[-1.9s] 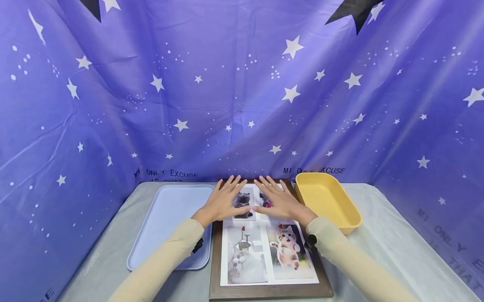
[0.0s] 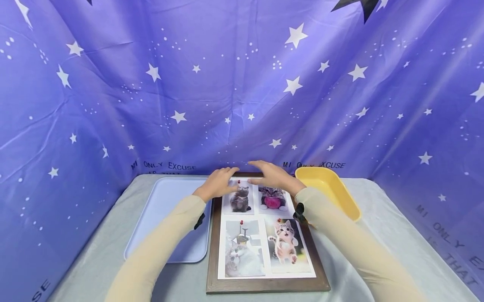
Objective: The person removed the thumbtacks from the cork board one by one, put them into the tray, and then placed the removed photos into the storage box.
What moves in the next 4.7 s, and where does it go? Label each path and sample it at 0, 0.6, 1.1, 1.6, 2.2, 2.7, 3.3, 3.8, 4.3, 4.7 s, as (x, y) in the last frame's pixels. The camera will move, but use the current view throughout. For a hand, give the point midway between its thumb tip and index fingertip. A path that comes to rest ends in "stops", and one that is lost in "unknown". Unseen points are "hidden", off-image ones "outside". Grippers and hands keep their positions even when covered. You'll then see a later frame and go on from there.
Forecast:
right hand: (251, 172) (248, 192) (246, 200) stops

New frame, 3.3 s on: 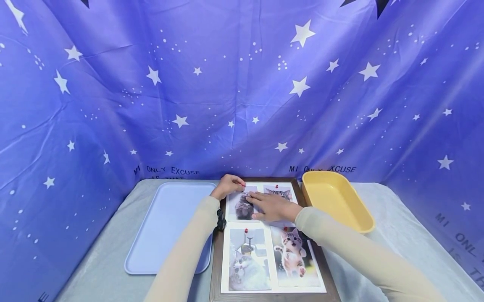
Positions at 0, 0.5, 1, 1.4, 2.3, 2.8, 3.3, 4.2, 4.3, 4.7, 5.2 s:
red thumbtack: (245, 185) (245, 185) (245, 185) (245, 185) (245, 186) (245, 185) (245, 184) (245, 182) (246, 181) (245, 179) (239, 173)
left hand: (248, 188) (248, 189) (249, 188) (249, 188) (249, 188) (249, 188) (249, 186) (249, 185) (249, 185) (248, 182) (241, 175)

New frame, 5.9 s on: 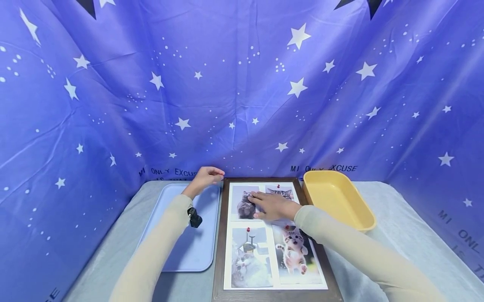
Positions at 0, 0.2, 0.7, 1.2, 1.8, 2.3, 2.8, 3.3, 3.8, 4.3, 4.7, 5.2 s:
red thumbtack: (224, 174) (220, 176) (210, 180) (207, 184) (204, 187) (204, 187) (205, 188) (204, 188) (209, 189) stops
left hand: (225, 176) (221, 177) (213, 181) (210, 186) (207, 189) (208, 189) (207, 189) (207, 189) (207, 189) (207, 189) (211, 186) (223, 182)

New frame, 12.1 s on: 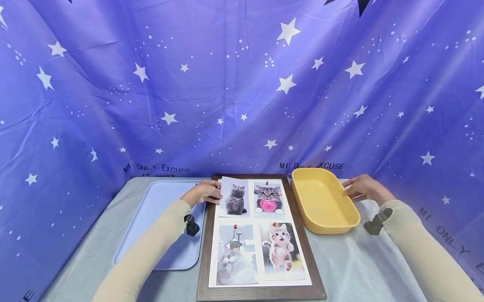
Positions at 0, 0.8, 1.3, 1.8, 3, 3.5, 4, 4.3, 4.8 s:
photo of a dark gray cat: (235, 198) (234, 197) (237, 193) (243, 186) (284, 186) (286, 187) (296, 186) (300, 186) (309, 189)
left hand: (225, 192) (224, 192) (229, 187) (234, 181) (274, 180) (275, 181) (285, 180) (290, 180) (300, 183)

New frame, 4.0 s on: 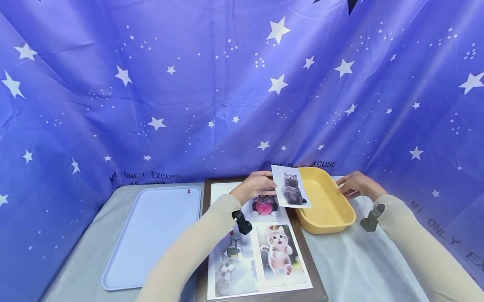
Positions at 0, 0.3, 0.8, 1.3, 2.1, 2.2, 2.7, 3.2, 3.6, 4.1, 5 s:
photo of a dark gray cat: (290, 187) (295, 187) (303, 189) (307, 194) (312, 198) (312, 198) (315, 200) stops
left hand: (280, 181) (285, 182) (294, 183) (301, 187) (305, 190) (304, 190) (306, 189) (307, 189) (309, 187) (294, 173) (257, 173)
right hand: (342, 190) (341, 190) (342, 190) (342, 190) (342, 190) (342, 190) (341, 190) (340, 188) (340, 188) (342, 190) (279, 176)

